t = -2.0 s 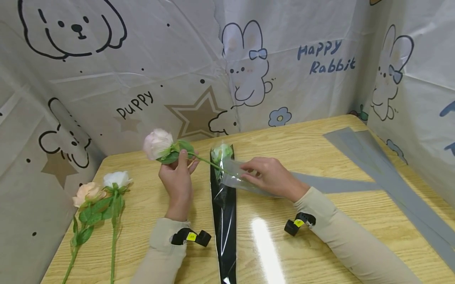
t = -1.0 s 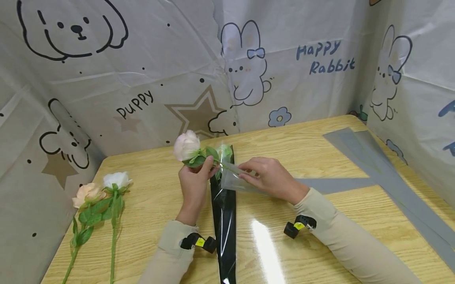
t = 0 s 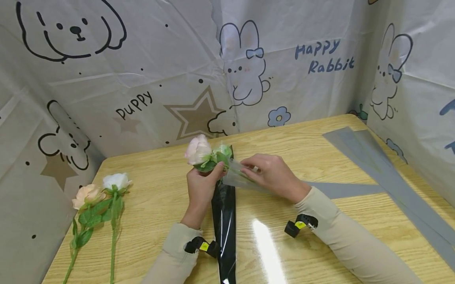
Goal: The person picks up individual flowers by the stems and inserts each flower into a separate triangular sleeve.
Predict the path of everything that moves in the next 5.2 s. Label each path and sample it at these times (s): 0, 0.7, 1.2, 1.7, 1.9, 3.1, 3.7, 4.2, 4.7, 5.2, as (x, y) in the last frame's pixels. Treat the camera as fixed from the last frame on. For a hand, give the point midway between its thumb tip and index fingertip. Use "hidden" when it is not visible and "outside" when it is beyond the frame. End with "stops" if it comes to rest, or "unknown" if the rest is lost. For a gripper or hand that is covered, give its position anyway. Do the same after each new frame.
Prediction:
pale pink rose: (215, 159) (221, 161) (224, 162) (229, 163) (229, 161) (230, 160) (224, 163) (228, 167) (233, 171) (234, 171)
grey triangular flower sleeve: (306, 187) (297, 186) (301, 183) (303, 182) (303, 181) (309, 180) (304, 179) (289, 184) (291, 189) (293, 190)
left hand: (216, 161) (221, 162) (223, 163) (224, 163) (223, 162) (229, 168) (231, 166) (236, 169) (241, 177) (242, 177)
right hand: (236, 167) (238, 164) (236, 166) (236, 166) (237, 164) (245, 153) (237, 163) (244, 151) (244, 153) (247, 151)

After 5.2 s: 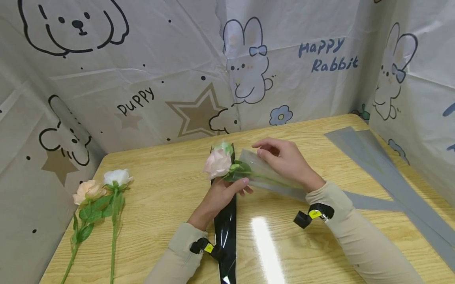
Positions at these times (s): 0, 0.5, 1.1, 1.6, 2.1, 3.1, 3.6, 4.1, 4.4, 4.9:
pale pink rose: (235, 169) (234, 173) (238, 175) (239, 175) (242, 168) (243, 167) (245, 165) (249, 166) (252, 166) (256, 170)
grey triangular flower sleeve: (294, 189) (297, 182) (298, 182) (300, 179) (302, 176) (304, 175) (304, 174) (315, 176) (313, 177) (312, 180)
left hand: (244, 175) (242, 175) (247, 177) (238, 180) (210, 159) (215, 158) (218, 160) (222, 159) (224, 159) (230, 161)
right hand: (249, 150) (250, 151) (245, 162) (249, 157) (252, 151) (251, 149) (253, 147) (247, 153) (245, 156) (243, 157)

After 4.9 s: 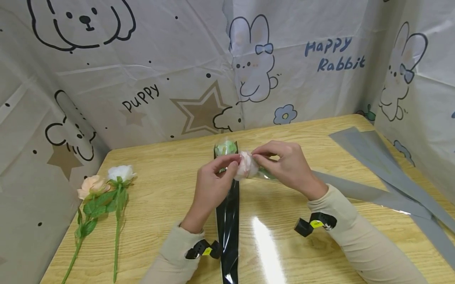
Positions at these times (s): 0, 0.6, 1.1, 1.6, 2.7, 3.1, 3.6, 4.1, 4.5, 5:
pale pink rose: (261, 169) (262, 173) (266, 177) (266, 182) (269, 184) (265, 185) (256, 171) (240, 166) (241, 160) (238, 151)
grey triangular flower sleeve: (317, 179) (316, 180) (316, 182) (315, 183) (317, 182) (315, 184) (311, 174) (282, 178) (271, 176) (268, 176)
left hand: (234, 160) (241, 163) (244, 164) (247, 167) (220, 153) (236, 169) (258, 181) (256, 172) stops
right hand: (248, 156) (246, 158) (244, 160) (242, 162) (243, 161) (238, 161) (234, 145) (216, 133) (215, 121) (214, 103)

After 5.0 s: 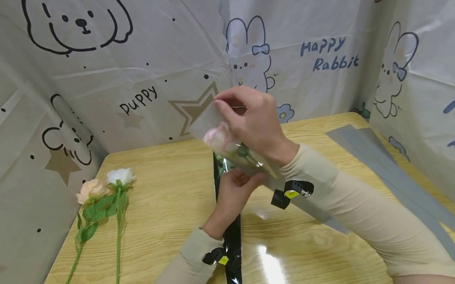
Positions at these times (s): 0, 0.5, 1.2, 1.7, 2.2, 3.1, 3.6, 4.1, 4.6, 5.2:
pale pink rose: (239, 150) (230, 135) (249, 141) (243, 150) (241, 161) (235, 159) stops
grey triangular flower sleeve: (269, 174) (263, 178) (256, 189) (254, 201) (253, 204) stops
left hand: (256, 173) (242, 165) (231, 160) (226, 159) (226, 158) (225, 158) (226, 158) (227, 159) stops
right hand: (214, 104) (235, 134) (250, 147) (249, 159) (247, 165) (267, 151) (294, 144) (327, 135) (334, 140) (331, 136)

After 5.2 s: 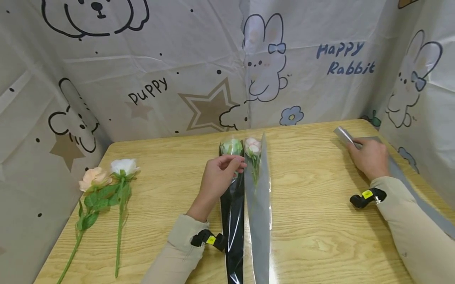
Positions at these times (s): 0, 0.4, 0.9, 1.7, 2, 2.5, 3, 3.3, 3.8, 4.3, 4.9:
grey triangular flower sleeve: (407, 185) (390, 192) (357, 181) (313, 178) (312, 179) (308, 175) (312, 176) (311, 178) (313, 179) stops
left hand: (238, 159) (238, 159) (238, 159) (233, 155) (234, 157) (239, 163) (247, 173) (249, 173) (250, 175) stops
right hand: (340, 141) (318, 136) (290, 138) (253, 168) (251, 172) (251, 174) (250, 173) (250, 173) (249, 175) stops

